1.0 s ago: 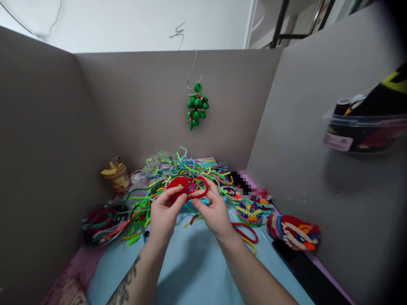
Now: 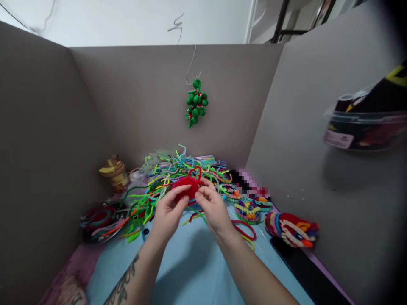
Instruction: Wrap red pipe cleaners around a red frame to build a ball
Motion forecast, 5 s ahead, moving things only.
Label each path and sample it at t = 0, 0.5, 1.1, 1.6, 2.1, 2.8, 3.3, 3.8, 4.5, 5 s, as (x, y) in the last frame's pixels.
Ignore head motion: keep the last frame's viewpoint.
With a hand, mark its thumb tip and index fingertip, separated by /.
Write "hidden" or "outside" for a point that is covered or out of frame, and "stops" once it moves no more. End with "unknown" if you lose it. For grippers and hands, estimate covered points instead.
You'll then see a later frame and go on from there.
red woven pipe cleaner ball frame: (186, 186) (194, 194) (195, 187) (197, 186) (191, 189) (188, 189) (183, 187) (191, 191) (182, 188) (184, 188)
red pipe cleaner: (198, 171) (207, 182) (211, 182) (213, 182) (209, 182) (211, 187) (203, 186) (207, 190) (201, 191) (199, 191)
left hand: (189, 197)/(191, 187) (192, 198)/(193, 187) (191, 197)/(189, 185) (193, 197)/(186, 179) (192, 197)/(190, 188) (193, 197)/(190, 190) (184, 192)/(180, 185) (190, 197)/(187, 190) (187, 194)/(181, 188) (189, 196)/(185, 191)
right hand: (196, 192)/(196, 198) (202, 187)/(202, 196) (204, 185)/(201, 192) (206, 184)/(203, 191) (198, 192)/(201, 184) (201, 189)/(200, 189) (211, 187)/(208, 185) (205, 191)/(207, 192) (195, 195)/(193, 188) (196, 199)/(189, 198)

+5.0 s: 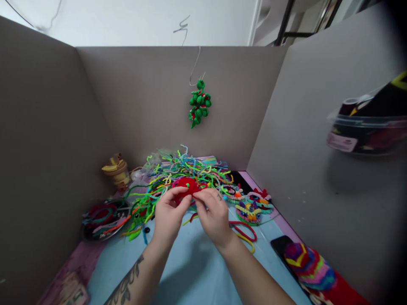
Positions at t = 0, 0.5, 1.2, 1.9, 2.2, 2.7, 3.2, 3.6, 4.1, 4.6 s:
red woven pipe cleaner ball frame: (186, 187) (182, 185) (189, 187) (189, 186) (188, 187) (190, 187) (193, 186) (194, 181) (190, 187) (192, 190)
red pipe cleaner: (201, 191) (182, 209) (212, 215) (209, 188) (209, 184) (208, 178) (209, 176) (212, 175) (207, 186) (206, 193)
left hand: (191, 195)/(187, 190) (183, 189)/(178, 184) (195, 200)/(191, 194) (193, 197)/(189, 190) (192, 196)/(189, 192) (188, 194)/(188, 191) (187, 192)/(186, 181) (191, 194)/(187, 181) (188, 193)/(186, 183) (190, 195)/(189, 184)
right hand: (198, 199)/(191, 197) (188, 220)/(178, 228) (204, 189)/(202, 191) (199, 192)/(199, 190) (201, 188)/(201, 191) (201, 189)/(202, 195) (204, 187)/(201, 190) (202, 188)/(199, 188) (210, 186)/(210, 179) (213, 189)/(209, 188)

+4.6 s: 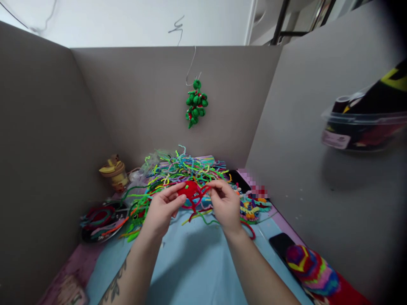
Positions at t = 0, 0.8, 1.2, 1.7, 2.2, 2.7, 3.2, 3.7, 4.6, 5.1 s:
red pipe cleaner: (203, 193) (201, 193) (203, 192) (201, 193) (198, 193) (197, 198) (193, 203) (194, 202) (198, 195) (203, 192)
left hand: (187, 196)/(186, 184) (187, 194)/(185, 183) (188, 197)/(186, 184) (189, 196)/(186, 185) (186, 194)/(183, 183) (185, 192)/(181, 186) (183, 190)/(176, 190) (184, 192)/(177, 191) stops
right hand: (210, 188)/(206, 187) (193, 201)/(198, 185) (190, 203)/(197, 183) (196, 194)/(196, 181) (197, 192)/(199, 195) (200, 193)/(201, 197) (197, 202)/(191, 204) (199, 204)/(190, 204) (206, 189)/(206, 191) (209, 183)/(209, 180)

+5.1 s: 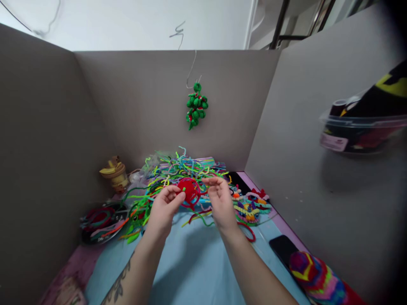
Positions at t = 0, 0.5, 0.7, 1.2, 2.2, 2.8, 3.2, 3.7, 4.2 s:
red woven pipe cleaner ball frame: (188, 191) (190, 190) (191, 190) (192, 194) (189, 192) (191, 192) (197, 206) (198, 191) (192, 193)
red pipe cleaner: (203, 193) (209, 187) (210, 186) (210, 189) (206, 185) (204, 182) (206, 187) (210, 180) (201, 184)
left hand: (186, 193)/(180, 192) (189, 195)/(182, 194) (190, 196)/(183, 195) (193, 199)/(186, 197) (188, 194)/(182, 194) (191, 200)/(185, 198) (196, 211)/(188, 208) (190, 197)/(185, 189) (196, 204)/(193, 193)
right hand: (210, 185)/(209, 182) (195, 193)/(197, 189) (197, 192)/(198, 189) (198, 194)/(199, 198) (197, 194)/(197, 193) (201, 191)/(202, 193) (203, 193)/(206, 195) (208, 184)/(206, 192) (202, 186)/(201, 195)

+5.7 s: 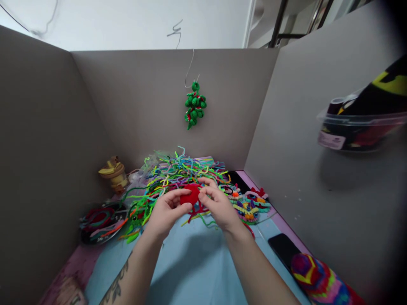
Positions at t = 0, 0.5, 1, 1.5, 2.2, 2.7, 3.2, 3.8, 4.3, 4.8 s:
red woven pipe cleaner ball frame: (191, 196) (193, 195) (191, 195) (192, 198) (195, 188) (189, 187) (187, 188) (127, 175) (106, 177) (78, 182)
left hand: (193, 205)/(191, 193) (193, 205)/(190, 192) (192, 204)/(189, 192) (192, 212)/(192, 202) (185, 195)/(180, 183) (184, 194)/(176, 187) (183, 193)/(174, 188) (122, 180)/(110, 181) (101, 182)/(91, 187) (70, 189)/(61, 196)
right hand: (197, 193)/(199, 202) (200, 202)/(200, 199) (195, 199)/(199, 196) (199, 203)/(207, 203) (203, 186)/(203, 194) (195, 191)/(194, 195) (193, 193)/(193, 196) (199, 218)/(193, 221) (191, 227)/(189, 226) (155, 201)/(147, 204)

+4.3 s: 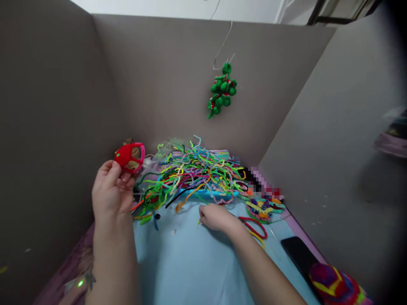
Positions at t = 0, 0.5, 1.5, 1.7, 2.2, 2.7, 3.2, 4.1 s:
red woven pipe cleaner ball frame: (129, 158) (101, 160) (118, 159) (119, 158) (116, 159) (120, 159) (162, 161) (121, 153)
red pipe cleaner: hidden hidden hidden hidden hidden (171, 187) (180, 174) (157, 173)
left hand: (124, 162)/(114, 166) (94, 166)/(85, 172) (110, 167)/(101, 164) (110, 167)/(101, 164) (108, 167)/(99, 164) (111, 165)/(103, 164) (171, 175)/(171, 165) (135, 166)/(132, 164)
right hand: (203, 217)/(200, 216) (171, 188)/(163, 190) (173, 198)/(175, 197) (176, 196)/(176, 193) (173, 183)/(168, 179) (172, 191)/(167, 191) (180, 176)/(178, 177) (176, 180)/(174, 181)

